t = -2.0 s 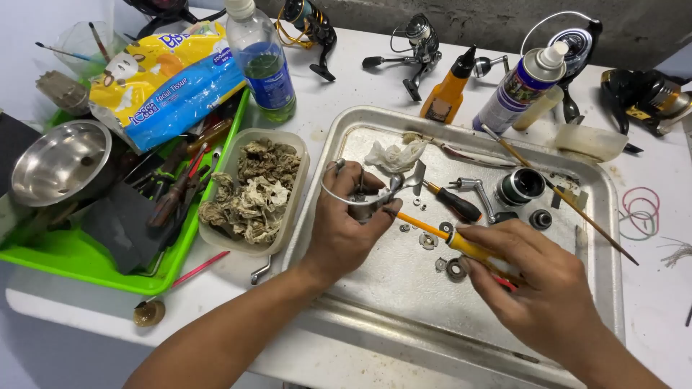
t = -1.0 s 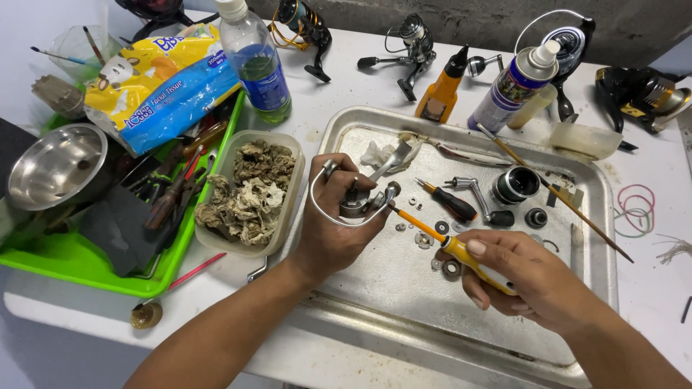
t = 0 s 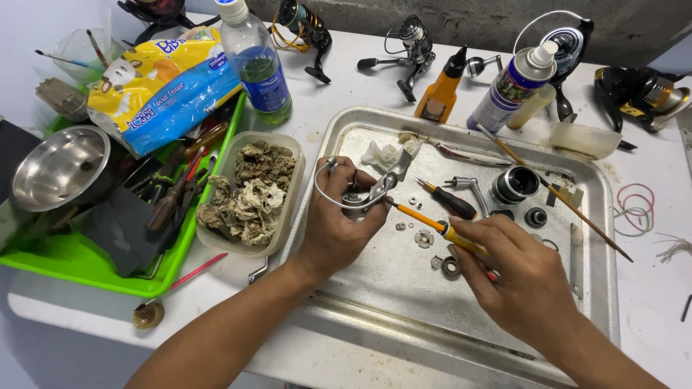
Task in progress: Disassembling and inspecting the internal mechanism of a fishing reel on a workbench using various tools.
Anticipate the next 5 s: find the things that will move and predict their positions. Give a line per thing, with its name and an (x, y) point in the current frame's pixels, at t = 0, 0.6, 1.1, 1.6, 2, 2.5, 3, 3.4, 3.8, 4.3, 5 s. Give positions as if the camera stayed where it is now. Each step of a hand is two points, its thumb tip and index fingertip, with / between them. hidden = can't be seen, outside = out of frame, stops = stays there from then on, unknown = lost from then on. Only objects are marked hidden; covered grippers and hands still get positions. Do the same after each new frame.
left hand: (384, 204)/(369, 185) (386, 195)/(379, 182) (388, 201)/(376, 184) (388, 206)/(377, 187) (385, 201)/(374, 187) (388, 201)/(378, 187) (388, 204)/(377, 189) (390, 209)/(379, 189) (391, 211)/(380, 192) stops
right hand: (456, 252)/(453, 225) (463, 247)/(453, 226) (465, 245)/(456, 226) (465, 249)/(456, 218) (467, 237)/(464, 223) (467, 256)/(462, 226) (465, 257)/(462, 227) (465, 250)/(466, 227) (464, 250)/(472, 220) (464, 248)/(469, 232) (464, 249)/(467, 230)

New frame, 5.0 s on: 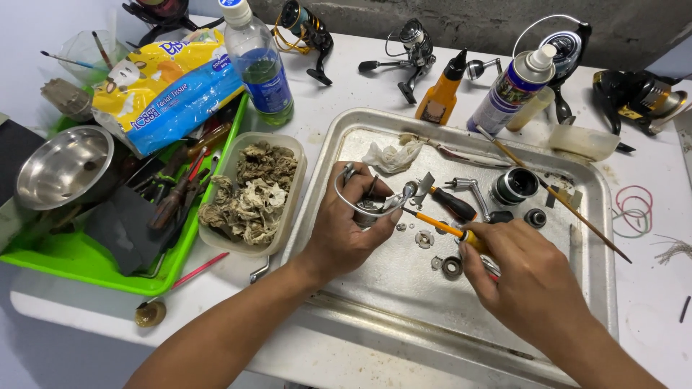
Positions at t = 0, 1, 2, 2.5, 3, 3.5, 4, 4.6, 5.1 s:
yellow-handled screwdriver with orange shaft: (468, 237) (465, 248) (462, 243) (465, 243) (477, 230) (464, 247) (469, 234) (462, 247) (461, 250)
right hand: (464, 250)/(468, 231) (464, 257)/(452, 257) (460, 257)/(452, 239) (461, 258)/(456, 234) (465, 240)/(471, 220) (454, 257)/(444, 245) (465, 236)/(469, 219) (458, 255)/(441, 255) (460, 255)/(437, 264)

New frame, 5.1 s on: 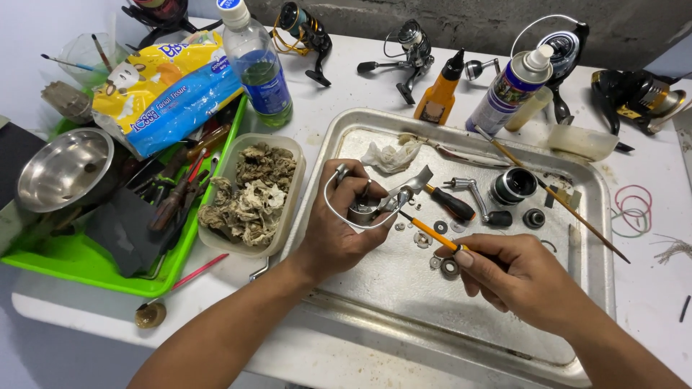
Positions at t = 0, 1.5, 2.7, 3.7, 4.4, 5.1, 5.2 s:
silver fishing reel body with wire bail: (365, 204) (413, 249) (411, 245) (375, 227) (305, 150) (344, 172) (381, 198)
yellow-handled screwdriver with orange shaft: (458, 250) (468, 241) (465, 238) (488, 239) (410, 204) (445, 189) (502, 181)
left hand: (389, 217)/(380, 193) (430, 258)/(420, 235) (426, 253)/(417, 229) (405, 233)/(387, 221) (326, 155)/(312, 132) (357, 177)/(355, 148) (388, 201)/(387, 170)
right hand: (457, 254)/(435, 263) (444, 260)/(438, 252) (440, 257)/(437, 256) (470, 246)/(466, 235) (392, 218)/(393, 222) (428, 198)/(421, 200) (482, 184)/(469, 182)

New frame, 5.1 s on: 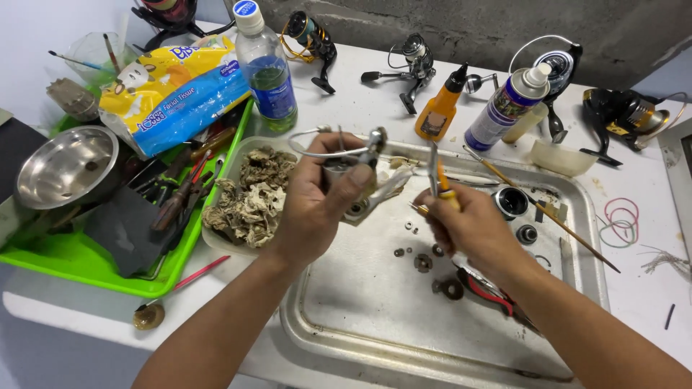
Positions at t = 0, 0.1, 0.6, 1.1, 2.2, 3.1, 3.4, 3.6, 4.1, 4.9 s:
silver fishing reel body with wire bail: (355, 175) (386, 201) (420, 238) (425, 246) (425, 249) (425, 252) (425, 250) (427, 248) (426, 248) (425, 254)
yellow-handled screwdriver with orange shaft: (447, 194) (502, 188) (487, 228) (479, 232) stops
left hand: (368, 179)/(365, 152) (396, 204)/(393, 175) (434, 240)/(433, 226) (440, 269)/(438, 232) (439, 270)/(437, 239) (435, 265)/(435, 239) (436, 267)/(433, 235) (442, 260)/(434, 236) (438, 258)/(439, 234) (437, 268)/(434, 236)
right hand: (431, 203)/(423, 205) (483, 191)/(470, 189) (450, 241)/(450, 218) (453, 259)/(449, 248) (453, 256)/(449, 253) (452, 252)/(445, 249) (453, 253)/(444, 248) (457, 248)/(447, 246) (455, 248)/(446, 243) (449, 236)/(444, 238)

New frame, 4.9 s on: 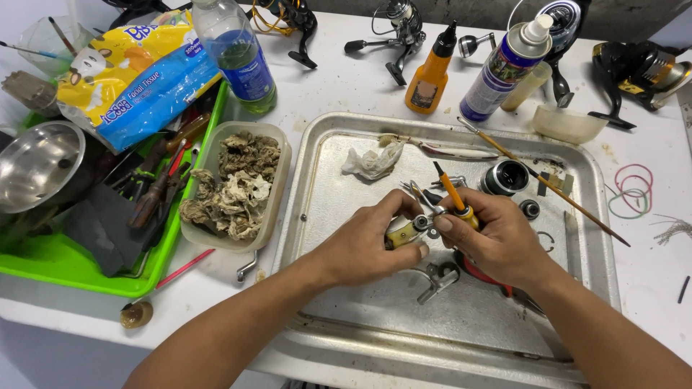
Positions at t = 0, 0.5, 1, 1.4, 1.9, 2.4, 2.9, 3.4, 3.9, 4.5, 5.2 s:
silver fishing reel body with wire bail: (413, 240) (412, 240) (397, 223) (360, 199) (361, 191) (364, 192) (365, 192) (365, 189) (367, 187) (351, 180) (356, 186)
yellow-handled screwdriver with orange shaft: (465, 214) (473, 203) (479, 192) (479, 198) (489, 221) (472, 227) (473, 231) (470, 220) (468, 225) (470, 206) (467, 221)
left hand: (424, 255)/(422, 219) (428, 231)/(424, 218) (411, 226)/(413, 204) (358, 186)/(370, 176) (365, 189)/(365, 166) (372, 196)/(372, 176) (383, 200)/(382, 192) (381, 192)/(378, 188) (383, 194)/(384, 178) (363, 175)/(365, 162) (365, 188)/(371, 173)
right hand: (439, 219)/(434, 221) (453, 201)/(444, 218) (468, 199)/(460, 187) (481, 210)/(468, 187) (485, 235)/(476, 215) (472, 237)/(455, 229) (471, 240)/(449, 224) (461, 224)/(449, 209) (470, 237)/(452, 223) (480, 229)/(466, 190) (482, 227)/(451, 232)

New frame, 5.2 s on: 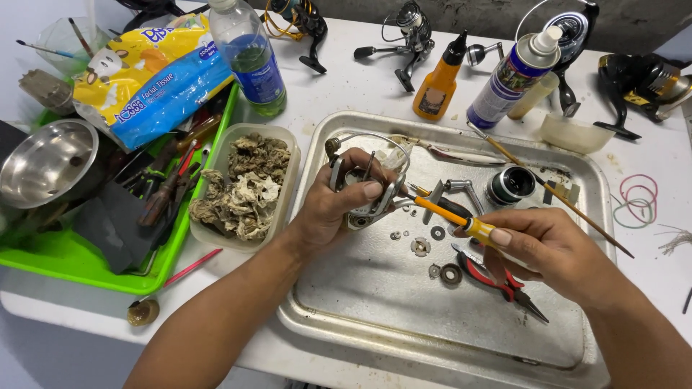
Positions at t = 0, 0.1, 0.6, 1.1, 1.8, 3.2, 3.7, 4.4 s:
yellow-handled screwdriver with orange shaft: (476, 227) (476, 228) (482, 210) (488, 221) (479, 230) (475, 231) (482, 220) (479, 226)
right hand: (492, 234)/(460, 237) (491, 235)/(460, 238) (492, 219)/(480, 194) (506, 237)/(495, 209) (501, 230)/(471, 228) (482, 239)/(466, 238) (485, 225)/(481, 203) (483, 236)/(468, 225)

